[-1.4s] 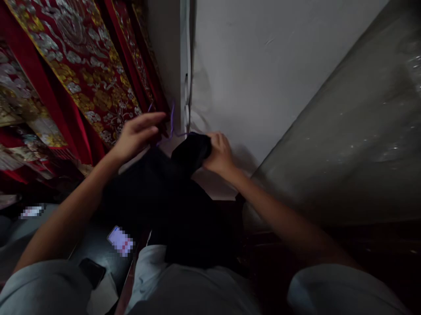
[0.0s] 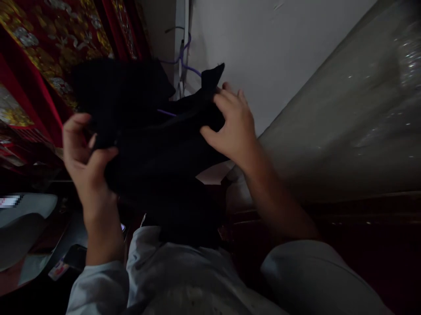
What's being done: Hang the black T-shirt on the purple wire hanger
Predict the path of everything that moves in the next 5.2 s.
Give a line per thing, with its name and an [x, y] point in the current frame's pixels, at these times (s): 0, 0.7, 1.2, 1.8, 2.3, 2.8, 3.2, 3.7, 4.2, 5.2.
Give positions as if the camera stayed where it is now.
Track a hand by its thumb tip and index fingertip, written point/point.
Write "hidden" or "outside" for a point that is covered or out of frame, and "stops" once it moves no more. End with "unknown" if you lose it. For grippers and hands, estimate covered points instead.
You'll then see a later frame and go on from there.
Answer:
black T-shirt: [164, 153] [184, 161] [185, 158] [181, 161] [185, 161] [184, 166] [177, 157] [187, 157] [182, 173] [188, 183]
purple wire hanger: [180, 70] [190, 83] stops
left hand: [124, 145]/[98, 124] [187, 183]/[183, 190] [185, 182]/[182, 181] [192, 188]/[190, 192] [193, 115]/[193, 107] [181, 110]/[179, 115] [111, 113]/[118, 119] [144, 105]/[142, 112] [152, 145]/[154, 152] [172, 172]/[165, 172]
right hand: [201, 127]/[197, 99] [186, 174]/[186, 175] [184, 177]/[188, 185] [194, 118]/[199, 121] [193, 97]/[198, 111] [180, 116]/[185, 123] [183, 148]/[186, 156] [177, 159]/[182, 166] [184, 160]/[187, 167] unknown

